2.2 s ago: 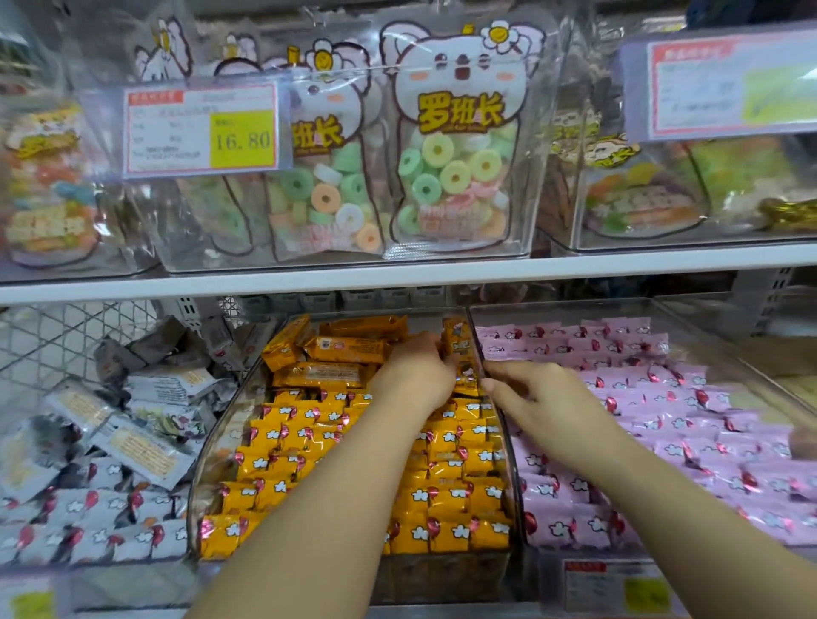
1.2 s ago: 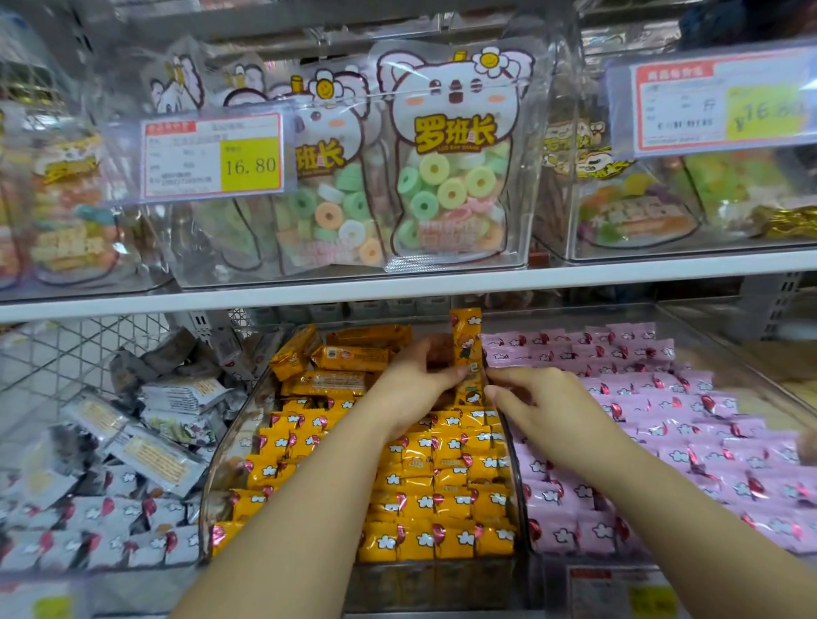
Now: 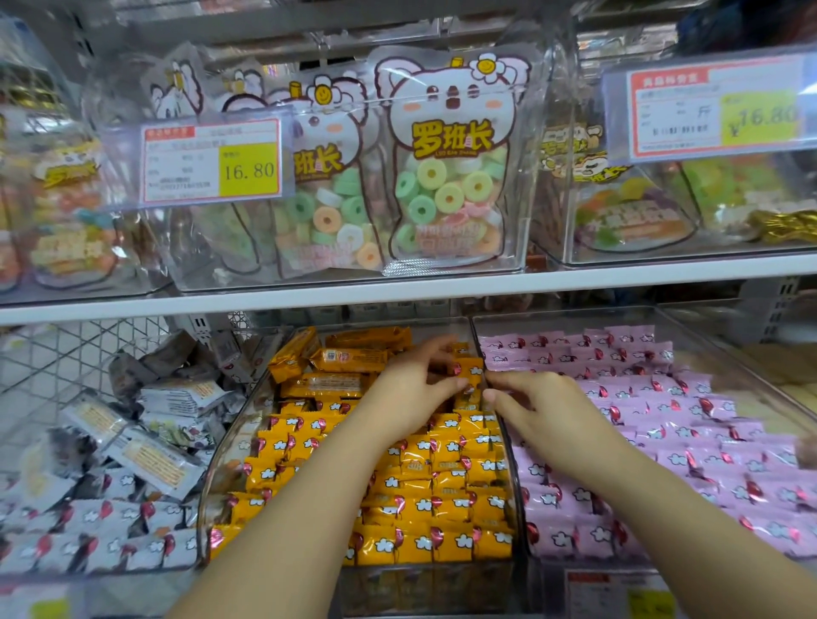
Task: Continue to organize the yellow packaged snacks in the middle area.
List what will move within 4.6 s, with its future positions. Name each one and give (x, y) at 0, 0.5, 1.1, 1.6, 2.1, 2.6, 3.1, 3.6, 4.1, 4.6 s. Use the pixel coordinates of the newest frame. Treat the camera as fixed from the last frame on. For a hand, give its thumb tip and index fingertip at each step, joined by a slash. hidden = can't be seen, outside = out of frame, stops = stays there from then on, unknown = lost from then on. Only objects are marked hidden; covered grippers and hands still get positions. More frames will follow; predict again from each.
yellow snack packet: (466, 380) (462, 396) (466, 397) hidden hidden hidden hidden hidden hidden hidden
left hand: (467, 377)/(461, 335) (456, 390)/(452, 381) (464, 385)/(461, 373) (461, 407)/(458, 388) (471, 443)/(469, 405) (472, 450)/(467, 408) (485, 419)/(454, 391) (464, 414)/(455, 397) (419, 388)/(430, 380) (409, 377)/(427, 358)

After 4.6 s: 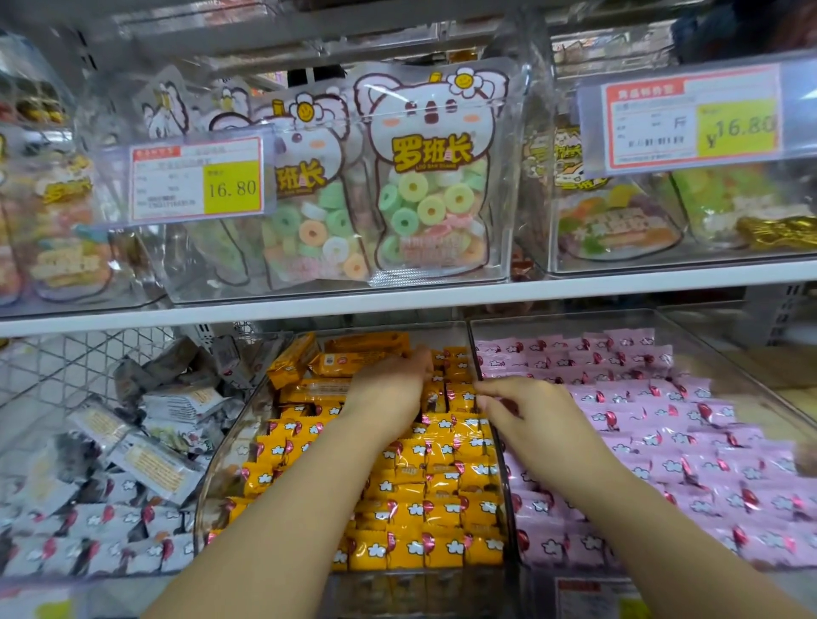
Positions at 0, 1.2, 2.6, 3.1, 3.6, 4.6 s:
yellow snack packet: (346, 364) (356, 364) (403, 362) (419, 366) (427, 380) (427, 378)
left hand: (405, 383)/(423, 363) (338, 410)/(347, 368) (377, 375)/(374, 355) (416, 358)/(403, 324) (434, 372)/(424, 381) (424, 354)/(419, 364)
right hand: (477, 389)/(464, 371) (478, 388)/(465, 370) (464, 379)/(461, 351) (474, 386)/(464, 370) (472, 385)/(458, 370) (473, 388)/(457, 378)

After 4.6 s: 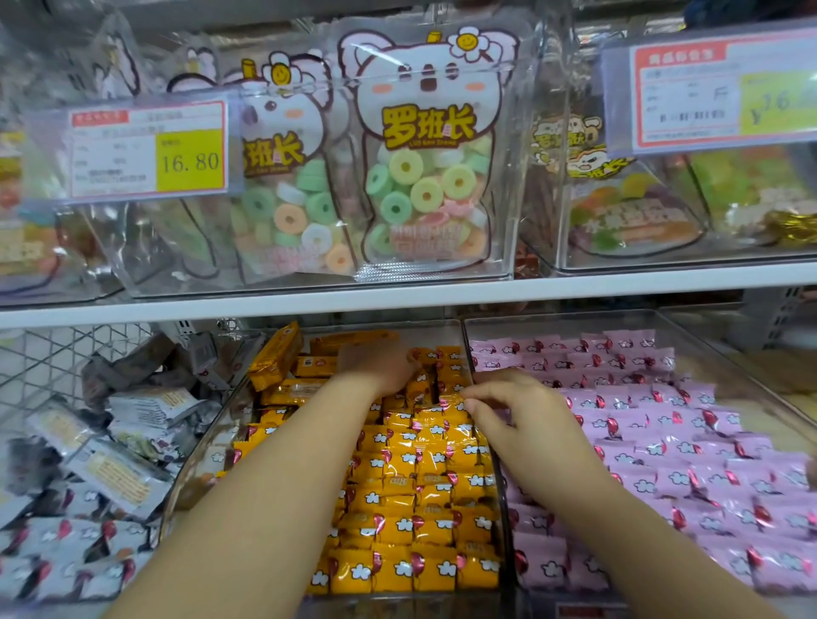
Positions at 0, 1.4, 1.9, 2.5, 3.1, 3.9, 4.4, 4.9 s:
yellow snack packet: (296, 392) (296, 392) (296, 392) (296, 392) (296, 392) (316, 383) (394, 362) (367, 353)
left hand: (416, 354)/(410, 364) (430, 383)/(428, 366) (457, 396)/(456, 370) (460, 396)/(459, 372) (301, 458)/(315, 422) (314, 456)/(321, 412) (317, 416)/(311, 405) (316, 420)/(312, 385)
right hand: (468, 392)/(450, 381) (466, 390)/(449, 379) (464, 392)/(449, 384) (467, 395)/(452, 390) (326, 444)/(321, 410) (339, 354)/(342, 352) (397, 352)/(404, 330) (373, 338)/(380, 314)

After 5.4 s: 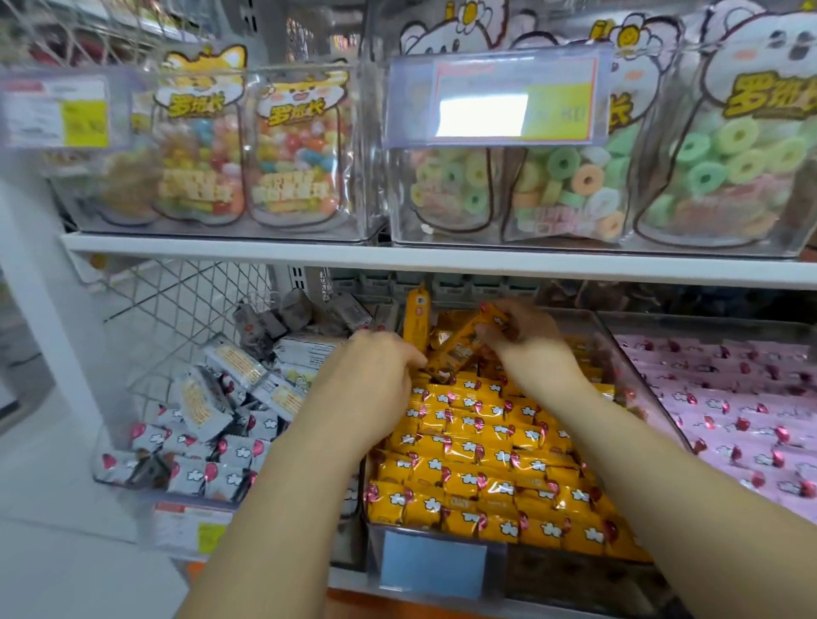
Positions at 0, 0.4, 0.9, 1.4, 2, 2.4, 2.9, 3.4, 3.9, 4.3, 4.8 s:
yellow snack packet: (465, 342) (446, 351) (439, 368) hidden hidden hidden hidden hidden hidden hidden hidden
yellow snack packet: (416, 320) (416, 320) (416, 320) (416, 320) (455, 331) (520, 339) (593, 331) (590, 340) (585, 345) (578, 346) (563, 357)
yellow snack packet: (468, 343) (468, 343) (468, 343) (468, 343) (468, 343) (468, 343) (468, 343) (468, 343) (477, 347) (486, 343) (516, 419)
left hand: (401, 356)/(432, 345) (404, 369)/(428, 357) (404, 367)/(426, 354) (401, 355)/(423, 341) (395, 342)/(411, 325) (475, 346)/(481, 303) (491, 360)/(507, 318) (468, 352)/(494, 322) (452, 358)/(465, 319) (479, 354)/(468, 329) (503, 438)/(493, 399)
right hand: (477, 319)/(482, 298) (446, 330)/(433, 310) (437, 377)/(433, 371) (438, 352)/(430, 329) (432, 355)/(438, 314) (552, 332)/(539, 343) (600, 343)/(624, 346) (596, 345)/(631, 366) (591, 350)/(619, 362) (590, 352)/(612, 355) (584, 363)/(586, 329)

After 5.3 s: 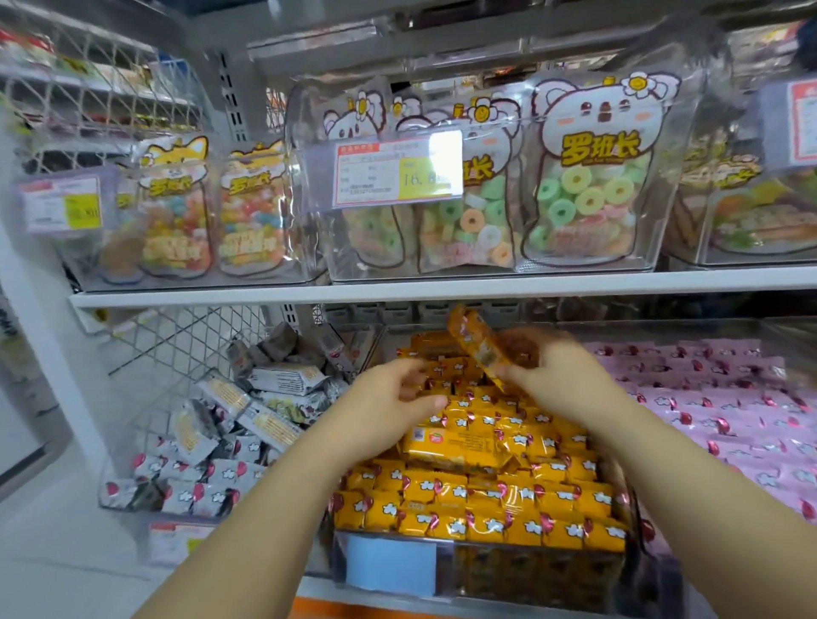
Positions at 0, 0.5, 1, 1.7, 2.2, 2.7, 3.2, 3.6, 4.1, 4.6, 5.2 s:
yellow snack packet: (481, 346) (472, 342) (465, 339) (477, 369) hidden hidden hidden hidden hidden hidden hidden
yellow snack packet: (454, 449) (454, 449) (454, 449) (454, 449) (454, 449) (454, 449) (454, 449) (454, 449) (426, 425) (411, 414) (396, 332)
left hand: (448, 395)/(436, 353) (477, 339)/(459, 317) (464, 332)/(455, 316) (483, 377)/(484, 362) (483, 392)/(484, 373) (511, 399)/(508, 380) (512, 387)/(503, 378) (432, 386)/(448, 376) (413, 410)/(416, 368) (415, 418)/(417, 364) (347, 375)/(350, 359)
right hand: (490, 362)/(493, 329) (483, 363)/(481, 352) (501, 363)/(508, 369) (508, 357)/(511, 370) (507, 374)/(501, 377) (558, 372)/(528, 369) (562, 383)/(548, 389) (461, 399)/(445, 390) (433, 417)/(428, 418) (406, 432)/(401, 391) (405, 328)/(422, 284)

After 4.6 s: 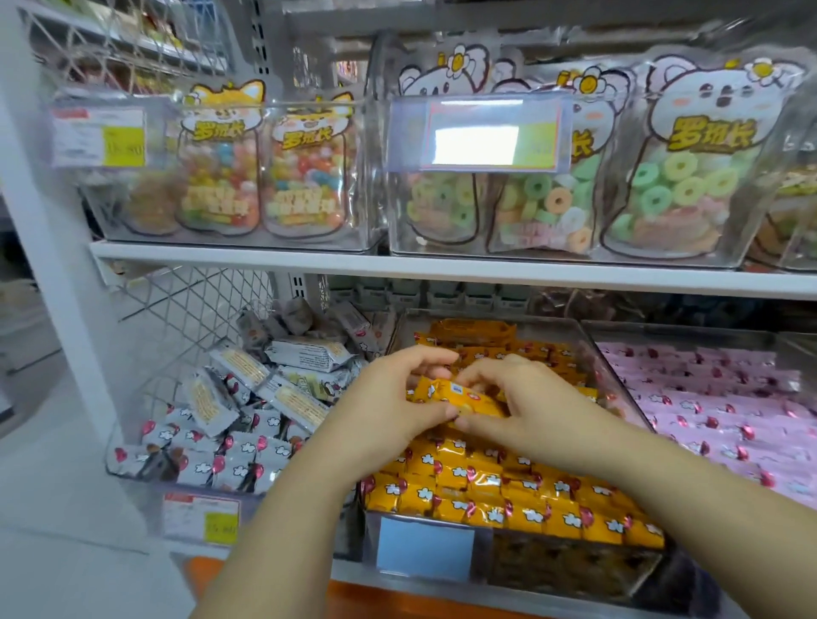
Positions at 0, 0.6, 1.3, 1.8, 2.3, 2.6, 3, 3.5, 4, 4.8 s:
yellow snack packet: (460, 400) (429, 315) (419, 331) (408, 355) (413, 342) (413, 342) (413, 342) hidden hidden hidden
yellow snack packet: (472, 331) (472, 331) (472, 331) (472, 331) (472, 331) (472, 331) (475, 335) (477, 336) (449, 373) (487, 305)
left hand: (458, 403)/(462, 349) (379, 355)/(381, 339) (388, 351)/(393, 339) (386, 353)/(390, 340) (388, 352)/(390, 337) (393, 358)/(396, 342) (394, 358)/(400, 343) (402, 354)/(407, 337) (441, 349)/(415, 328) (425, 320)/(443, 316)
right hand: (448, 417)/(440, 375) (435, 312)/(455, 269) (415, 339)/(419, 317) (409, 346)/(413, 363) (419, 353)/(416, 363) (496, 348)/(480, 311) (507, 338)/(494, 308) (504, 355)/(497, 322) (467, 420)/(474, 387) (502, 292)/(513, 272)

